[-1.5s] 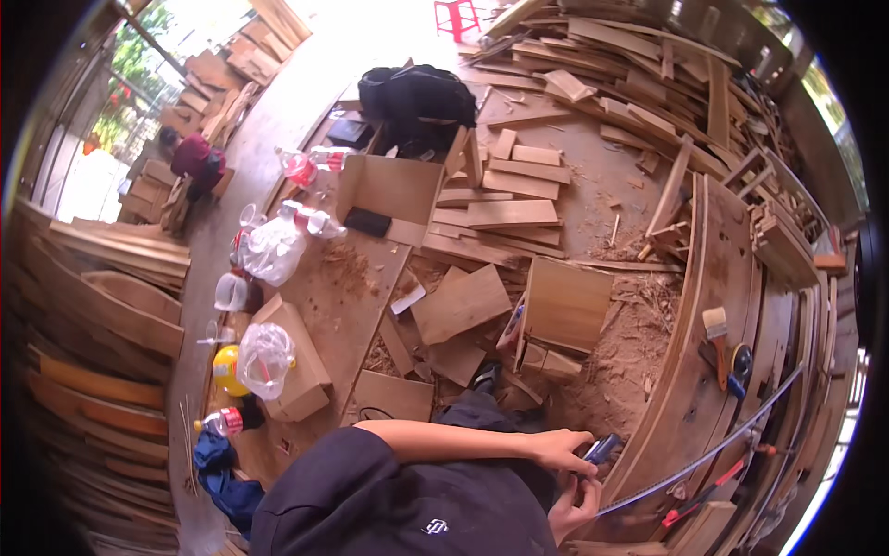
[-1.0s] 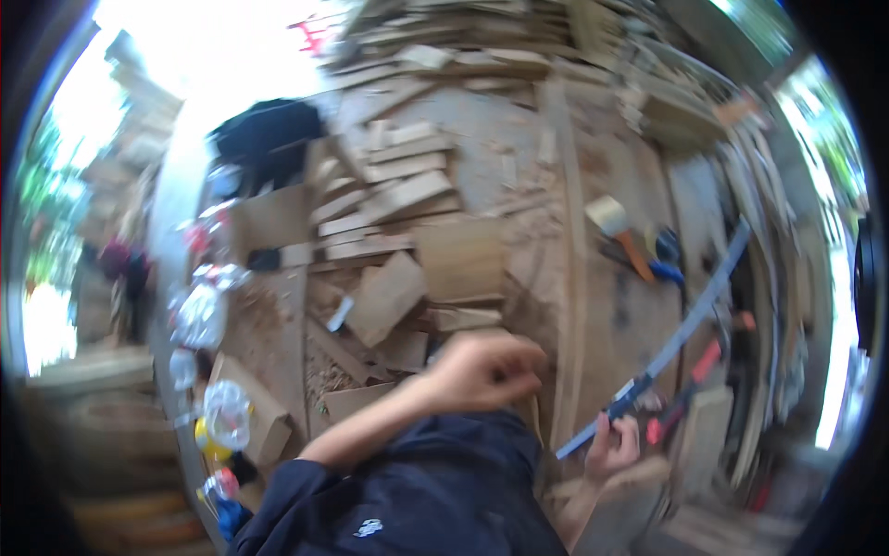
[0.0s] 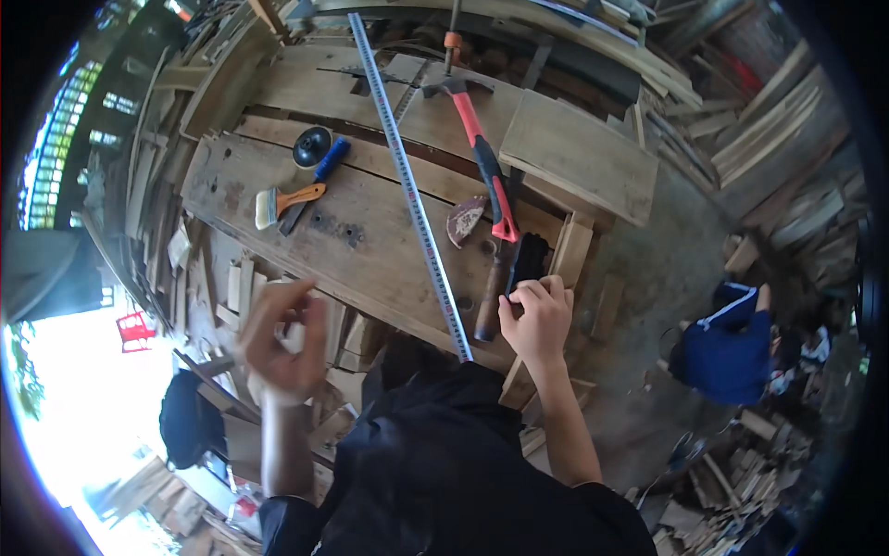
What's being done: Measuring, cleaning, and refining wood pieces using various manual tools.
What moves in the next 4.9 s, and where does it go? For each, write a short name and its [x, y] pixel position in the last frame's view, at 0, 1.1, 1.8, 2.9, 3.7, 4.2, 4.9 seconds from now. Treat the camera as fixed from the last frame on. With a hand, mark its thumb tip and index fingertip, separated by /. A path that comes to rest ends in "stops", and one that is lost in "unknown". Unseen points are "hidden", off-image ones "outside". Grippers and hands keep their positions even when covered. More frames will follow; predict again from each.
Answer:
long steel ruler: [411, 188] [243, 138] [278, 140] [284, 96] [297, 122] [349, 181] [277, 222]
rectangular wooden block: [578, 153] [578, 153] [578, 153] [530, 145] [357, 241] [351, 236] [337, 245]
left hand: [309, 299]/[308, 281] [247, 214]/[253, 210] [268, 228]/[273, 222] [246, 208]/[253, 210] [254, 210]/[264, 202] [224, 236]/[231, 221] [206, 242]/[200, 237]
right hand: [506, 301]/[514, 303] [388, 305]/[391, 289] [385, 300]/[390, 292] [523, 182]/[518, 128] [311, 306]/[300, 295] [297, 275]/[314, 274] [462, 196]/[482, 194]

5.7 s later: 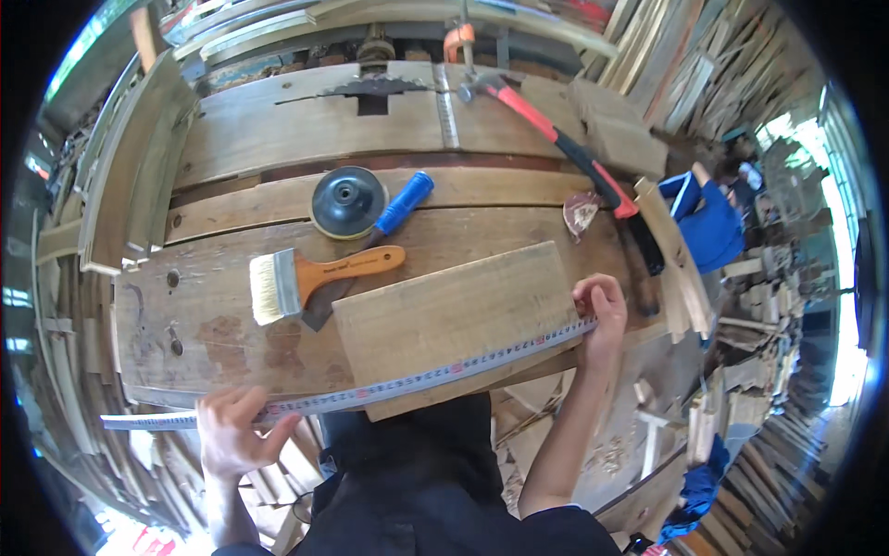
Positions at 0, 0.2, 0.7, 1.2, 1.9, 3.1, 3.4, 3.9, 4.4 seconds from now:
long steel ruler: [347, 399] [351, 372] [353, 364] [296, 374] [285, 376] [261, 335] [185, 240] [213, 261] [213, 261]
paintbrush with orange handle: [315, 275] [315, 275] [315, 275] [315, 275] [315, 275] [315, 275] [315, 275] [296, 280] [514, 284]
left hand: [294, 419]/[255, 418] [234, 406]/[198, 412] [219, 402]/[178, 412] [350, 410]/[325, 376] [359, 418]/[352, 365] [252, 335]/[246, 341] [207, 203]/[200, 202] [294, 291]/[297, 273] [507, 300]/[500, 292]
right hand: [607, 285]/[585, 279] [589, 302]/[578, 289] [545, 303]/[553, 294] [566, 290]/[566, 285] [566, 286]/[567, 284] [584, 280]/[591, 247] [581, 275]/[581, 250] [570, 281]/[566, 265] [578, 287]/[569, 279]

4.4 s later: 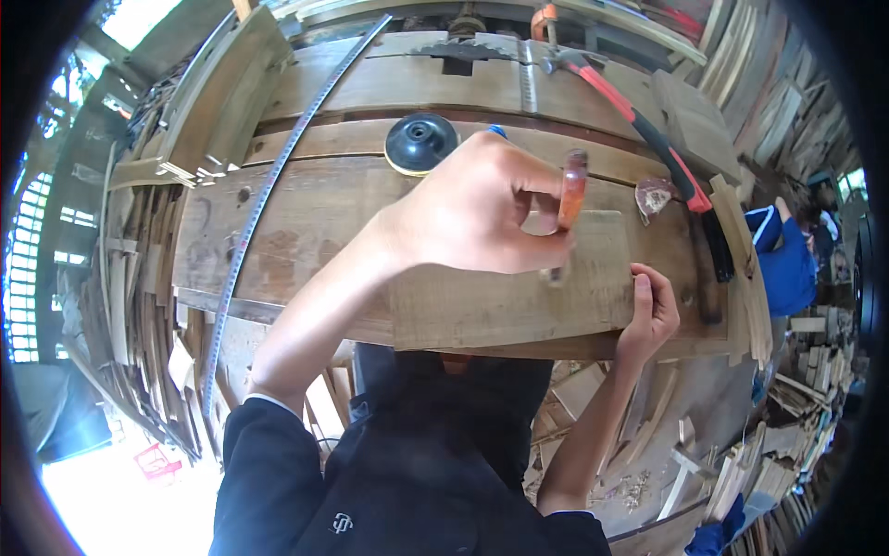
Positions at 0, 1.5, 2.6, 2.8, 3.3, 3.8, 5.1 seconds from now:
rectangular wooden block: [511, 289] [509, 271] [509, 271] [509, 271] [493, 286] [495, 293] [472, 254]
paintbrush with orange handle: [568, 215] [370, 301] [592, 289] [545, 350] [312, 345] [323, 354] [306, 338]
left hand: [562, 241]/[556, 230] [358, 301]/[354, 293] [579, 240]/[564, 244] [536, 293]/[520, 285] [310, 332]/[348, 255] [317, 359]/[368, 275] [310, 312]/[293, 230]
right hand: [645, 273]/[636, 264] [491, 327]/[519, 247] [577, 318]/[630, 262] [563, 333]/[629, 261] [594, 322]/[626, 292] [619, 327]/[628, 302] [620, 401]/[628, 297]

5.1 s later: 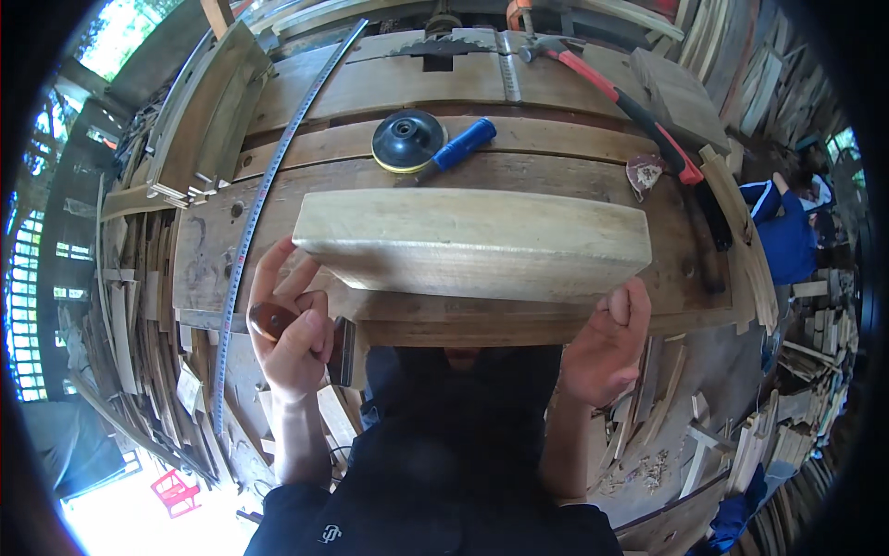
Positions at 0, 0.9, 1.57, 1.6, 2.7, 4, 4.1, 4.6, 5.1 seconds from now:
rectangular wooden block: [472, 245] [468, 251] [472, 260] [472, 262] [489, 250] stops
paintbrush with orange handle: [313, 341] [224, 288] [571, 211] [564, 213] [402, 84] [463, 94] [585, 122] [607, 144] [476, 116]
worn sandpaper disc: [643, 174] [643, 174] [643, 174] [643, 174] [511, 122] [495, 144] [493, 146] [493, 146] [487, 136]
left hand: [314, 314]/[291, 235] [231, 223]/[231, 272] [518, 196]/[528, 174] [522, 194]/[530, 178] [333, 52]/[355, 69] [299, 37]/[331, 64] [436, 47]/[438, 80] [506, 73]/[490, 84] [390, 105]/[383, 109]
right hand: [635, 377]/[632, 274] [588, 310]/[607, 269] [560, 288]/[592, 243] [561, 289]/[592, 243] [528, 121]/[520, 118] [486, 144]/[472, 140] [498, 133]/[481, 125] [510, 120]/[499, 122] [510, 125]/[508, 120]

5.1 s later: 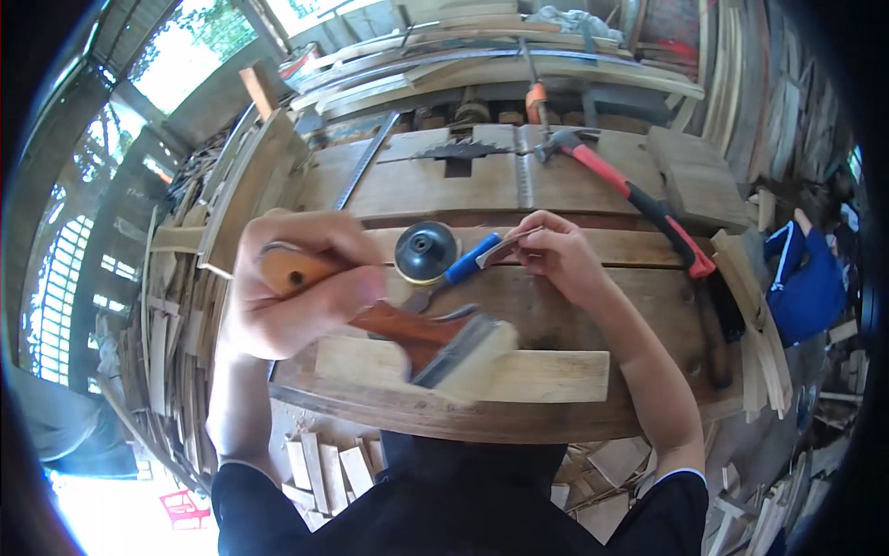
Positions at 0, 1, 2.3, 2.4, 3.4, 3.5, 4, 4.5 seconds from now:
long steel ruler: [347, 192] [347, 192] [347, 192] [347, 192] [319, 280] [301, 269] [312, 223] [331, 177]
paintbrush with orange handle: [414, 334] [381, 371] stops
worn sandpaper disc: [500, 252] [518, 258] [505, 282] [508, 281] [477, 294] [478, 293] [493, 291] [505, 290]
left hand: [374, 287]/[371, 286] [291, 345]/[316, 333] [306, 298]/[313, 295] [296, 285]/[290, 283] [297, 322]/[296, 322] [291, 316]/[291, 310] [317, 240]/[320, 228] [334, 189]/[335, 177]
right hand: [525, 237]/[522, 231] [521, 245]/[511, 221] [505, 265]/[501, 252] [505, 267]/[501, 253] [512, 269]/[508, 255] [508, 271]/[504, 257] [503, 270]/[500, 257] [498, 271]/[495, 258]

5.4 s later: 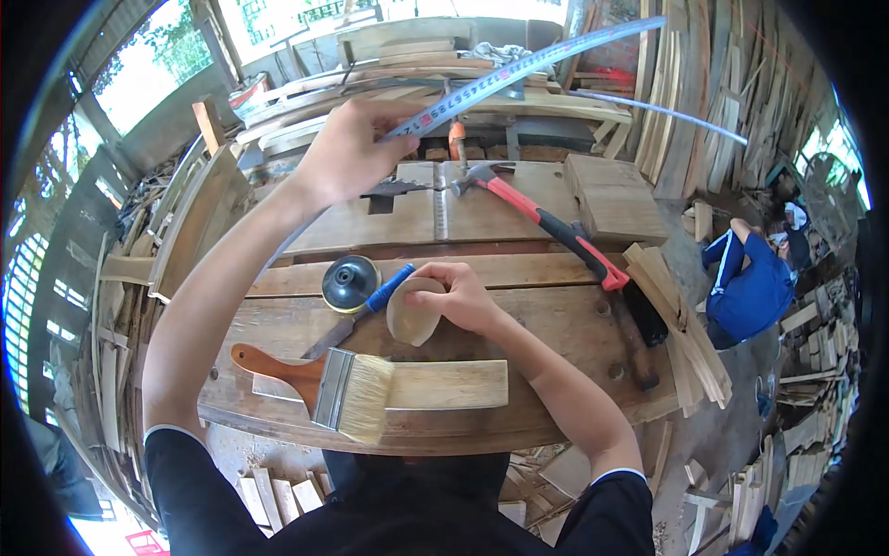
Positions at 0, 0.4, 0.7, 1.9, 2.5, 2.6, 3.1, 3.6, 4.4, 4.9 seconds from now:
long steel ruler: [403, 133] [327, 174] [303, 243] [324, 228] stops
paintbrush with orange handle: [308, 381] [308, 381] [308, 381] [311, 381] [358, 273] [359, 285] [364, 269] [306, 320] [326, 380] [270, 342]
worn sandpaper disc: [414, 311] [416, 308] [418, 305] [432, 267] [431, 282] [421, 282] [423, 292] [406, 270] [413, 281] [407, 303]
left hand: [414, 147]/[427, 117] [327, 189]/[338, 156] [275, 277]/[275, 270] [276, 372]/[282, 344] [337, 272]/[334, 258] [340, 282]/[336, 268] [355, 258]/[357, 259] [285, 278]/[299, 275] [363, 342]/[353, 344] [246, 266]/[251, 285]

